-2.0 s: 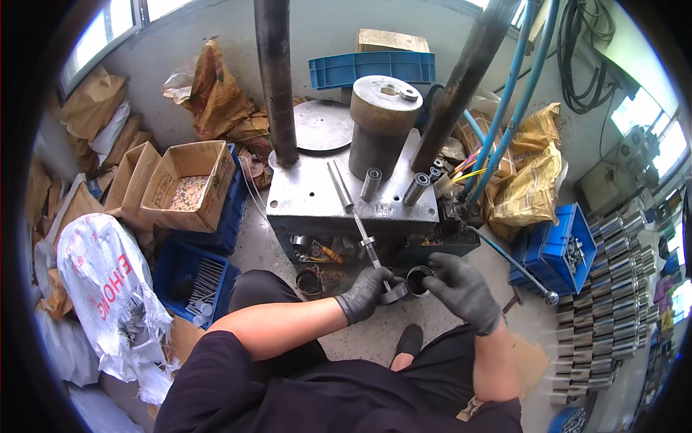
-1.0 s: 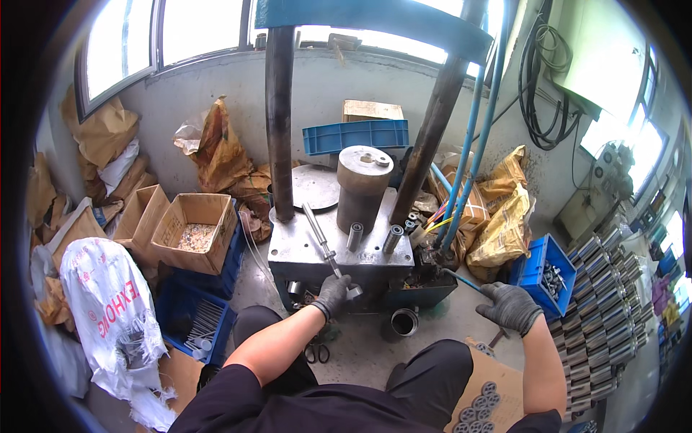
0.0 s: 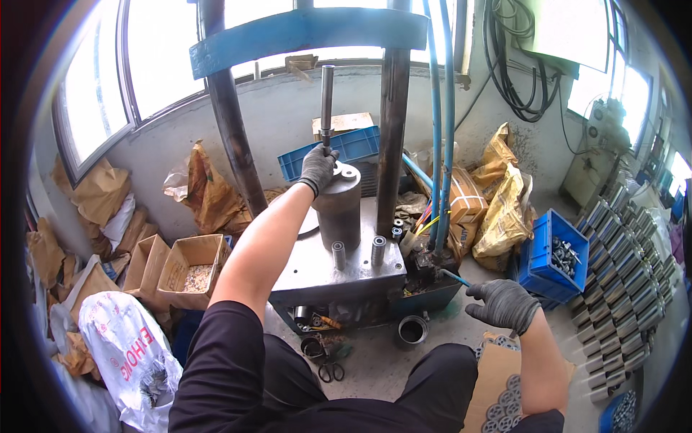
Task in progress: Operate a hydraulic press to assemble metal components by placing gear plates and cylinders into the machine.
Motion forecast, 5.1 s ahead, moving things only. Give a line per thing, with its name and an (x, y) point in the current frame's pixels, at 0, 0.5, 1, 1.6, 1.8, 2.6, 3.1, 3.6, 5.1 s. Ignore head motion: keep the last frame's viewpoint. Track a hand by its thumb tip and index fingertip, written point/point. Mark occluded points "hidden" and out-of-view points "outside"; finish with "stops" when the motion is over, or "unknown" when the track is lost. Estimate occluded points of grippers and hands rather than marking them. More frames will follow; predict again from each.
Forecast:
steel shaft with gear and bearing: (325, 135) (332, 143) (333, 142) (334, 140) (334, 140) (334, 141) (334, 143) stops
blue press lever with ball knob: (466, 283) (466, 285) (463, 302) (463, 300) (464, 300) (463, 301) (464, 301) (466, 270) (464, 301)
left hand: (337, 152)/(332, 154) (345, 157)/(338, 158) (343, 154)/(338, 148) (341, 151)/(328, 135) (341, 151)/(328, 133) (341, 149)/(328, 135) (341, 154)/(330, 136) (342, 153)/(334, 142) (335, 145)/(339, 142)
right hand: (469, 305)/(472, 294) (473, 316)/(472, 301) (472, 351)/(474, 349) (476, 342)/(478, 338) (476, 342)/(478, 337) (477, 338)/(480, 336) (478, 341)/(480, 335) (496, 251)/(493, 245) (476, 347)/(478, 342)

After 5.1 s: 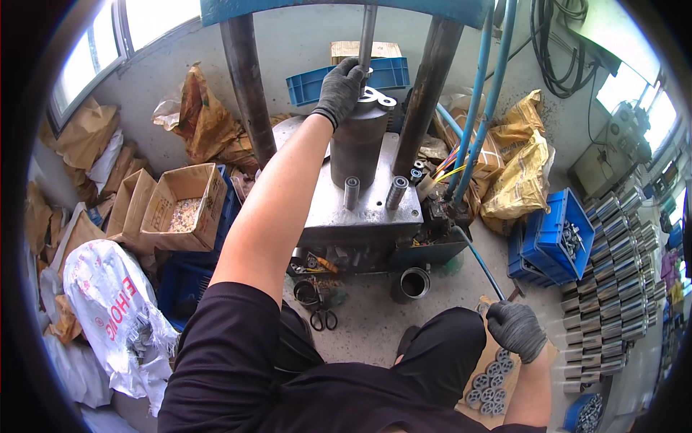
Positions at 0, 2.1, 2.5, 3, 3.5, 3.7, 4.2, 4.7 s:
blue press lever with ball knob: (483, 266) (487, 238) hidden hidden hidden hidden hidden hidden
left hand: (363, 67)/(367, 65) (361, 94)/(364, 74) (443, 159)/(444, 146) (469, 182)/(471, 169) (465, 177)/(468, 165) (463, 173)/(465, 161) (461, 167)/(464, 157) (456, 167)/(460, 158)
right hand: (490, 319)/(492, 314) (509, 259)/(508, 246) (503, 242)/(505, 241) (504, 234)/(508, 229) (502, 226)/(506, 221) (500, 230)/(502, 225) (496, 239)/(498, 232) (494, 239)/(499, 233)

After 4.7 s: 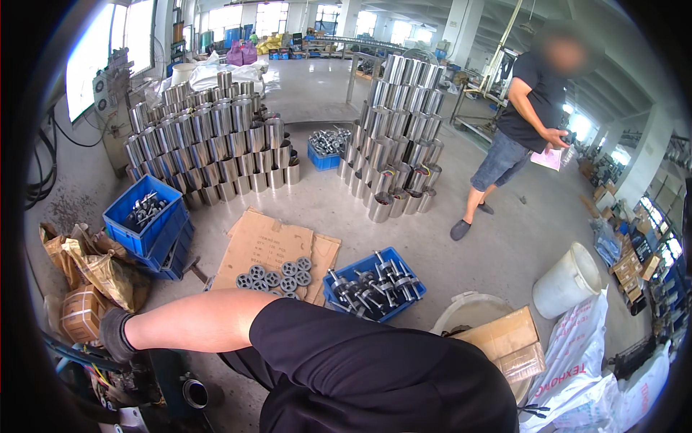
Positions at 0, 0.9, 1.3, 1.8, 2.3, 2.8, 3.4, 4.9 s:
blue press lever with ball knob: hidden hidden (106, 336) (101, 329) (102, 332) (123, 354) (123, 361) (123, 361)
right hand: (121, 356)/(118, 345) (92, 343)/(93, 332) (60, 301)/(63, 299) (56, 297)/(57, 291) (58, 298)/(58, 292) (110, 331)/(106, 328) outside unknown

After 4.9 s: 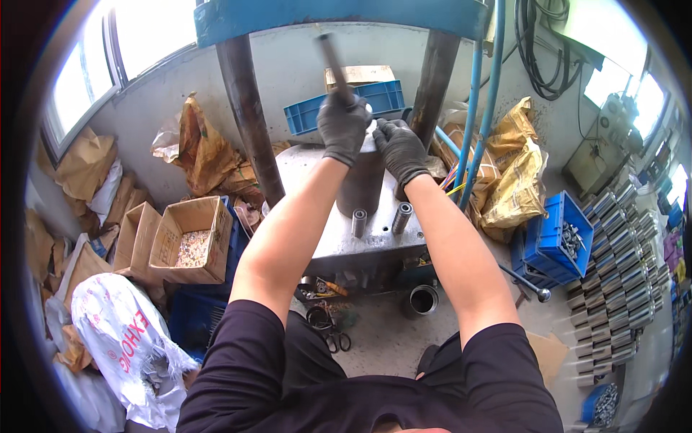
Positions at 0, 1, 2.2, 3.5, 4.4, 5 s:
steel shaft with gear and bearing: (345, 95) (344, 85) (341, 82) (373, 72) (377, 70) (379, 72)
blue press lever with ball knob: (506, 271) hidden (498, 218) (500, 257) (491, 272) (492, 271)
left hand: (364, 102)/(352, 95) (362, 88)/(351, 87) (357, 84)/(350, 82) (382, 79)/(374, 74) stops
right hand: (377, 131)/(379, 123) (440, 203)/(434, 195) (517, 166)/(517, 164) (531, 269)/(525, 250) (509, 316)/(506, 310) (509, 313)/(504, 305)

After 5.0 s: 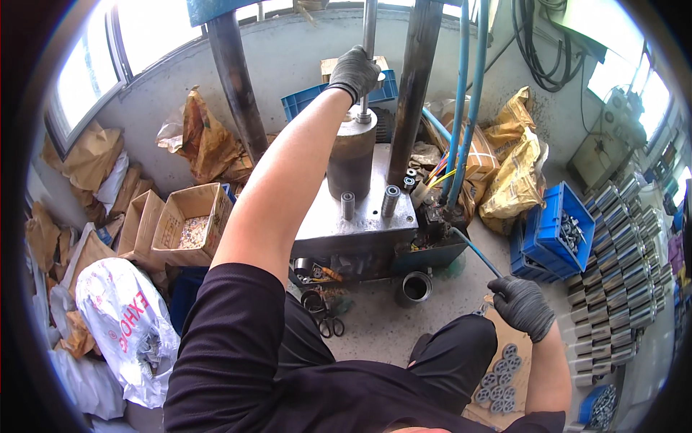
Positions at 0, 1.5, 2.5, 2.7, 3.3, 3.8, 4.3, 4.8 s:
blue press lever with ball knob: (480, 255) (479, 255) (493, 212) (493, 215) (478, 253) stops
right hand: (496, 298)/(492, 291) (493, 297)/(489, 288) (522, 159)/(523, 150) (523, 167)/(524, 157) (494, 296)/(489, 287) (492, 299)/(487, 289) stops

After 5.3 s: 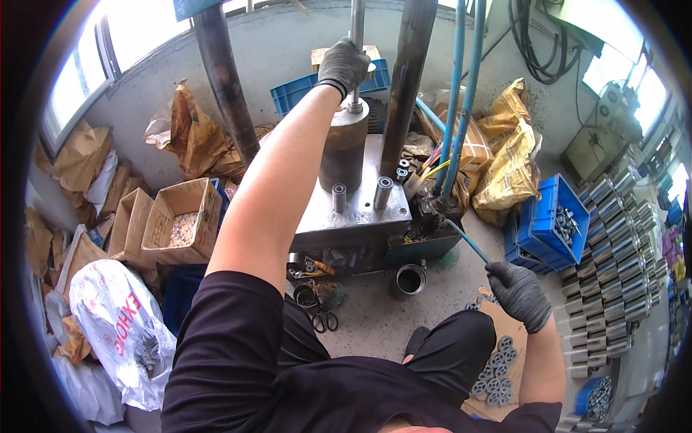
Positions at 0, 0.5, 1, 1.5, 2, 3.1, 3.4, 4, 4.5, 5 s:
steel shaft with gear and bearing: (356, 51) (352, 49) (327, 140) (335, 212) (354, 254) (525, 415) outside outside outside outside
blue press lever with ball knob: (472, 245) (486, 197) (486, 202) (487, 242) (496, 249) stops
left hand: (364, 56)/(356, 53) (363, 55)/(356, 54) (373, 149)/(369, 141) (349, 225)/(354, 209) (361, 244)/(372, 253) (387, 285)/(387, 288) (378, 301)/(383, 300) (370, 313)/(375, 308) stops
right hand: (493, 277)/(490, 268) (515, 135)/(514, 131) (511, 145)/(510, 140) (508, 228)/(513, 217) (413, 279)/(403, 280) (526, 416)/(522, 417) outside outside outside outside

